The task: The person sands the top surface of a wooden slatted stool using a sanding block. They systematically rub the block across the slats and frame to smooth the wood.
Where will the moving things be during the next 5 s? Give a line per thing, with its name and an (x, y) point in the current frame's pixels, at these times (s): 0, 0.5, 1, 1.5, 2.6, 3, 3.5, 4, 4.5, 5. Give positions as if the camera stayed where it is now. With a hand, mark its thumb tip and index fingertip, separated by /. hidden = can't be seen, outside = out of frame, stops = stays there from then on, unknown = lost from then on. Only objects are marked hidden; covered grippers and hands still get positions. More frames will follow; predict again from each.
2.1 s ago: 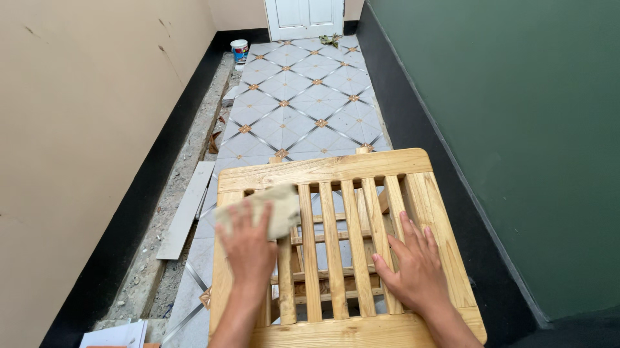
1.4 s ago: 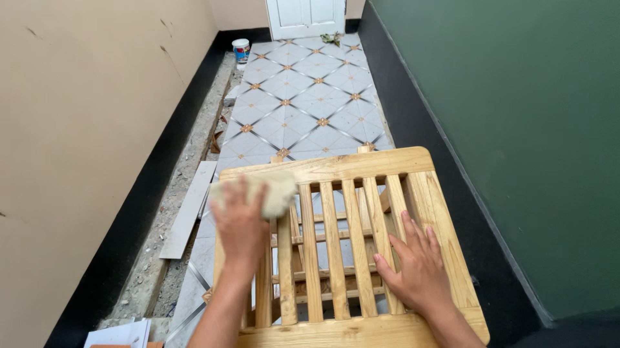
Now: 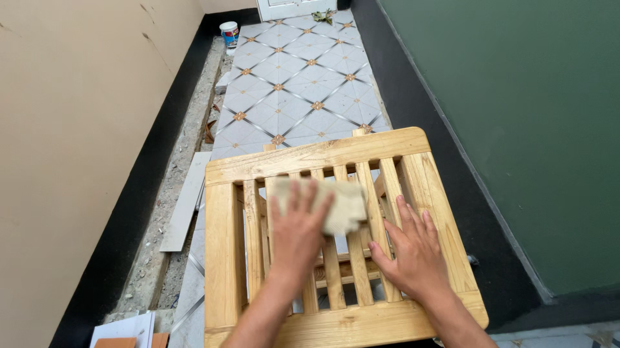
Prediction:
folded beige sanding cloth: (317, 205) (300, 223) (278, 230) (253, 234) (264, 285) (242, 299) (235, 309) (234, 308) (238, 303) (245, 298)
left hand: (303, 223)/(328, 192) (286, 248)/(309, 212) (272, 254)/(292, 218) (258, 258)/(271, 223) (285, 302)/(275, 275) (269, 309)/(260, 291) (271, 317)/(261, 298) (271, 316)/(261, 297) (273, 318)/(261, 297) (287, 314)/(281, 286)

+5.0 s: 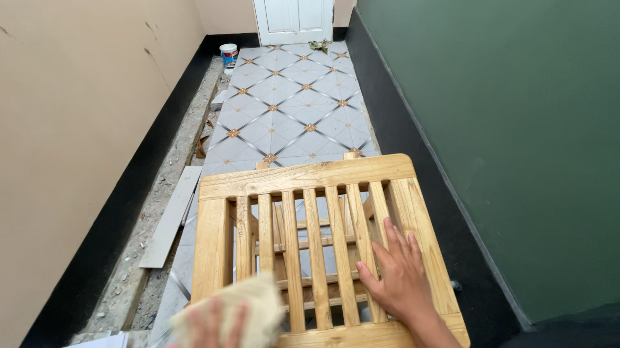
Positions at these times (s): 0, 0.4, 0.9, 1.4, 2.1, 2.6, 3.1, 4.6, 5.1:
folded beige sanding cloth: (231, 313) (303, 322) (313, 325) (315, 317) (340, 320) (272, 275) (329, 313) (379, 224) (414, 222)
left hand: (272, 332)/(267, 302) (307, 337)/(309, 303) outside/(322, 316) outside/(320, 300) (361, 343)/(354, 310) (276, 307)/(288, 260) (301, 336)/(286, 271) (284, 315)/(272, 276) (282, 317)/(272, 276)
right hand: (362, 266)/(374, 241) (362, 266)/(376, 243) (362, 267)/(375, 243) (362, 266)/(376, 243) (403, 248)/(394, 230) (401, 248)/(395, 229) (357, 301)/(355, 266) (364, 243)/(352, 212) (407, 246)/(386, 215)

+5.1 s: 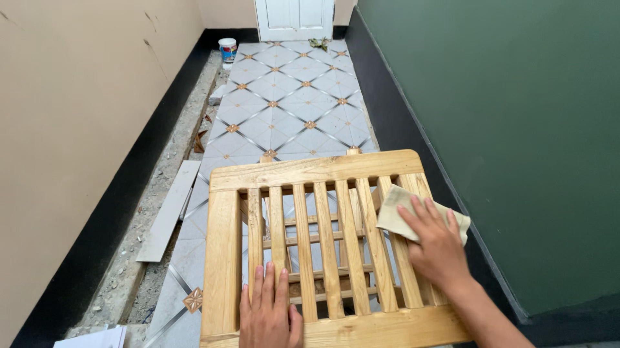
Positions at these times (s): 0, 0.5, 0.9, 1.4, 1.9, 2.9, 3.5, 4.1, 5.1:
folded beige sanding cloth: (422, 217) (420, 205) (394, 216) (412, 194) (432, 240) (419, 182) (443, 293) (418, 192) (433, 234)
left hand: (290, 309)/(281, 269) (288, 310)/(281, 269) (288, 310)/(287, 271) (288, 309)/(291, 276) (287, 309)/(291, 276) (292, 314)/(298, 280) stops
right hand: (415, 241)/(395, 210) (411, 228)/(397, 196) (392, 237)/(376, 205) (405, 214)/(390, 181) (436, 272)/(414, 232) (394, 191)/(413, 163) (423, 322)/(445, 271) (395, 200)/(409, 170) (413, 252)/(427, 217)

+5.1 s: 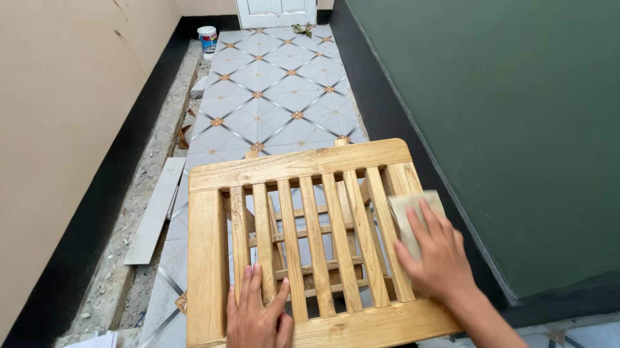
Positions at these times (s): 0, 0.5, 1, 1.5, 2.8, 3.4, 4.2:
folded beige sanding cloth: (420, 227) (434, 264) (404, 177) (422, 286) (400, 216) (421, 291) (415, 279)
right hand: (401, 246)/(414, 210) (416, 283)/(424, 245) (385, 192)/(396, 163) (405, 307)/(405, 267) (375, 224)/(383, 198) (402, 311)/(405, 273) (394, 299)/(399, 256)

